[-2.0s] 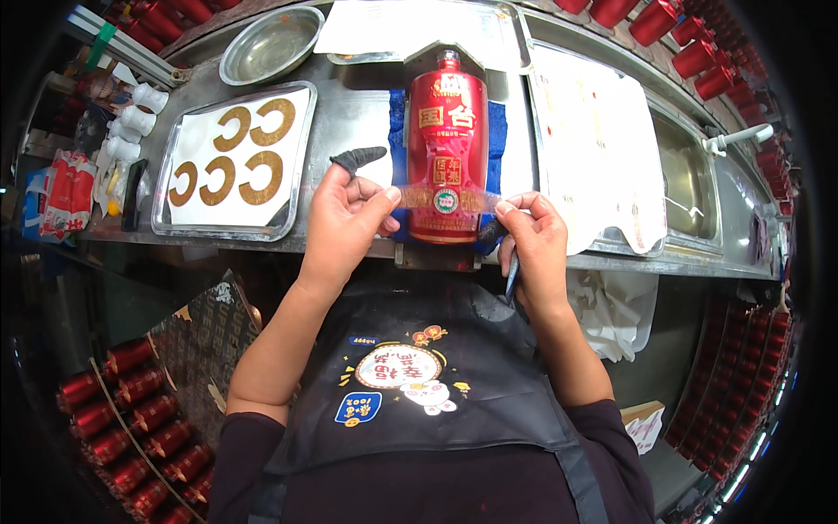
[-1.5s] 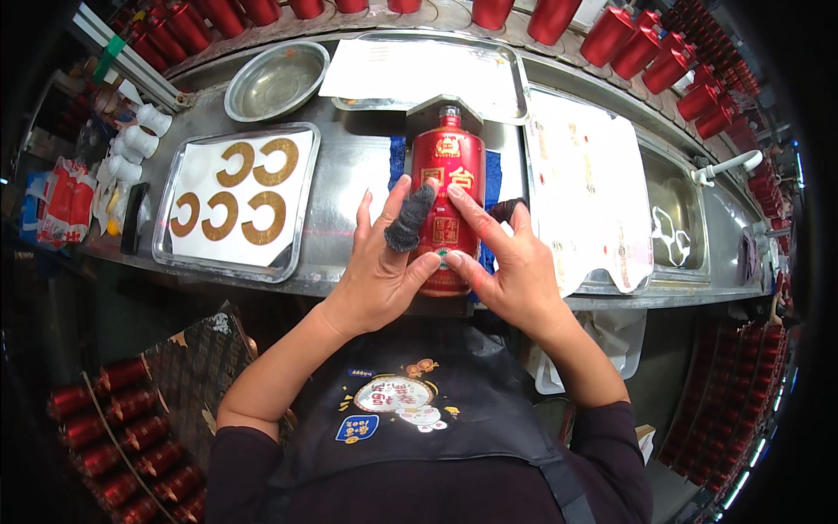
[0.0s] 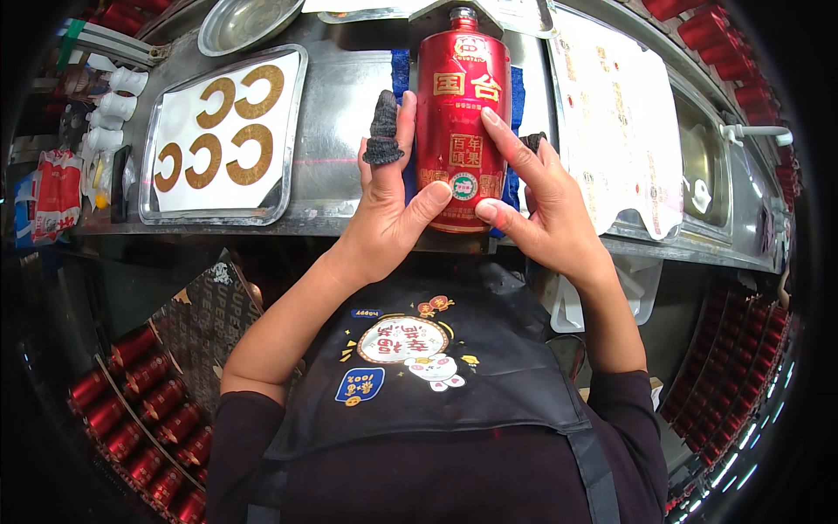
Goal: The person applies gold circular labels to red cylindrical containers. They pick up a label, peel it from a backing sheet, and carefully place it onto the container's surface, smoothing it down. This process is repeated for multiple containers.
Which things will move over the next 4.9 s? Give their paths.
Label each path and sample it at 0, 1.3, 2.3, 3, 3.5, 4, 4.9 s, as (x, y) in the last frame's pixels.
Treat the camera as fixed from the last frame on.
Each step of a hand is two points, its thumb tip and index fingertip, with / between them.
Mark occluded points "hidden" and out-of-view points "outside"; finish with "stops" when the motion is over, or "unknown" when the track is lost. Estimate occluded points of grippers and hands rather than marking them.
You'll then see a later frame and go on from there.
left hand: (448, 189)/(404, 103) (430, 171)/(392, 90) (465, 181)/(460, 96) (462, 189)/(455, 104) (465, 189)/(450, 99) (465, 191)/(448, 103) (468, 184)/(463, 100)
right hand: (475, 211)/(488, 118) (489, 193)/(493, 107) (477, 182)/(480, 95) (476, 192)/(482, 102) (480, 183)/(486, 86) (484, 192)/(491, 98) (480, 185)/(482, 92)

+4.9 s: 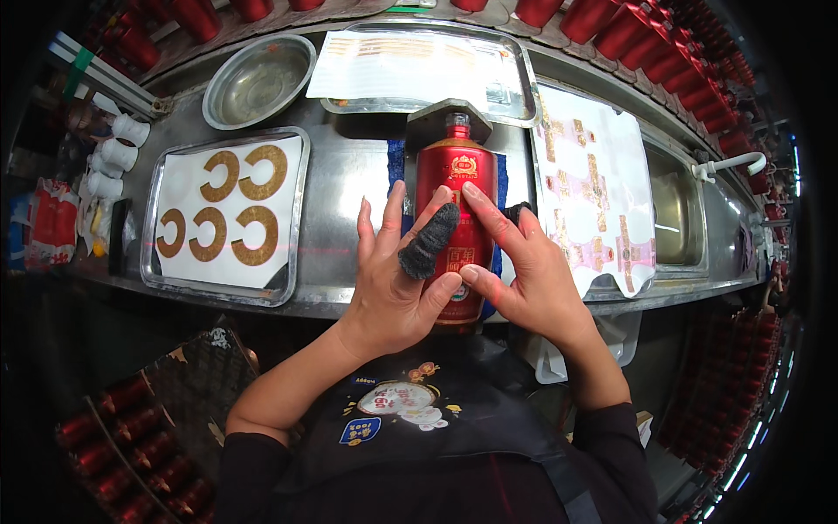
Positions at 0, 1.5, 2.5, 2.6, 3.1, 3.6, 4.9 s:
blue squeegee card: hidden hidden (566, 228) (551, 237) (441, 231) (540, 169) (456, 334)
left hand: (458, 277)/(456, 206) (436, 278)/(402, 182) (441, 303)/(395, 194) (444, 306)/(397, 198) (452, 308)/(406, 206) (458, 272)/(444, 203) (442, 333)/(416, 226)
right hand: (468, 276)/(471, 193) (472, 288)/(486, 196) (566, 206)/(553, 182) (554, 245)/(557, 207) (457, 197)/(430, 181) (524, 169)/(534, 146) (474, 318)/(470, 309)

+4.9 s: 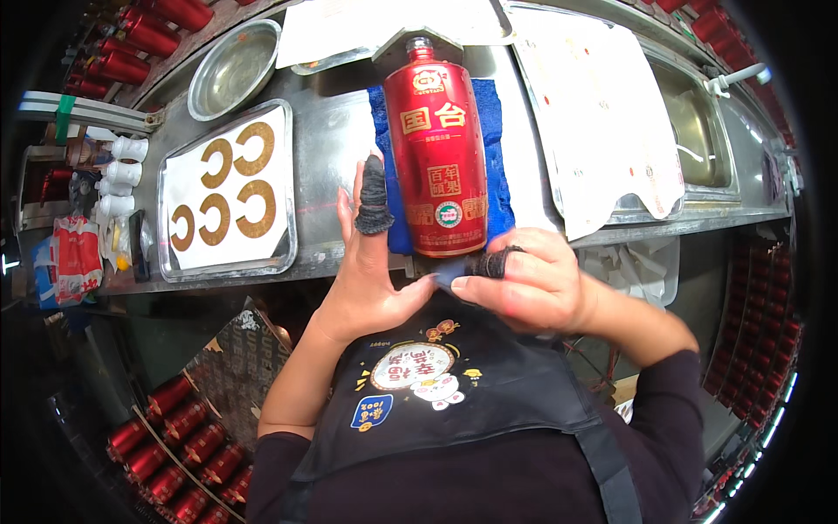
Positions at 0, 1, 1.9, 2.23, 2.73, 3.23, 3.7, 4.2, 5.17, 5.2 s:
gold decal label with green emblem: (448, 214) (418, 213) (443, 208) (463, 200) (459, 197) (450, 201) (447, 204) (441, 208) (446, 214) (449, 212)
blue squeegee card: (458, 270) (457, 205) (482, 236) (541, 199) (479, 234) (528, 204) (497, 235) (474, 228) (459, 193) (464, 237)
left hand: (451, 274)/(398, 161) (447, 244)/(389, 155) (468, 233)/(427, 152) (481, 259)/(467, 203) (438, 247)/(367, 192) (437, 263)/(391, 192) (460, 238)/(422, 168) (447, 247)/(390, 172) (448, 248)/(393, 163) (451, 246)/(402, 162)
right hand: (479, 251)/(468, 239) (458, 207)/(473, 192) (463, 230)/(469, 218) (530, 191)/(557, 164) (440, 235)/(423, 219) (492, 233)/(501, 220) (487, 236)/(491, 218) (470, 205)/(465, 191) (460, 109)/(460, 99) (462, 123)/(462, 112)

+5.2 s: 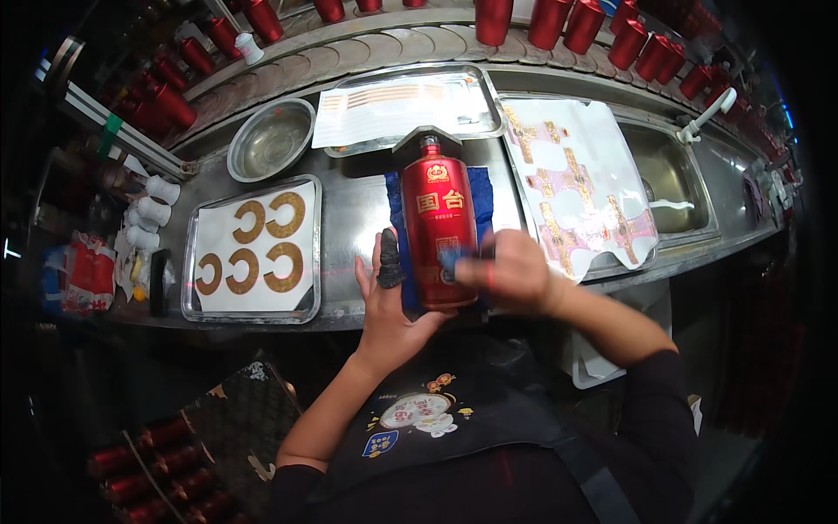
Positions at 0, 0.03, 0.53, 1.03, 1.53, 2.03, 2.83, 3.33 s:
red liquor bottle: (439, 228) (439, 228) (439, 230) (435, 228) (437, 222) (462, 230) stops
gold decal label with green emblem: (448, 276) (450, 275) (434, 273) (430, 271) (436, 276) (453, 282) stops
blue squeegee card: (458, 259) (462, 294) (473, 281) (486, 274) (464, 246) (490, 177) (448, 211) hidden
left hand: (449, 308)/(407, 236) (451, 306)/(413, 236) (453, 306)/(404, 229) (437, 301)/(412, 246) (444, 307)/(410, 238) (361, 197)/(363, 198) (362, 179)/(372, 185) (359, 250)/(371, 244)
right hand: (459, 193)/(460, 185) (461, 204)/(461, 196) (475, 303)/(473, 291) (486, 265)/(498, 267) (457, 239)/(466, 227) (467, 186)/(487, 179) (440, 217)/(460, 202) (430, 335)/(438, 331)

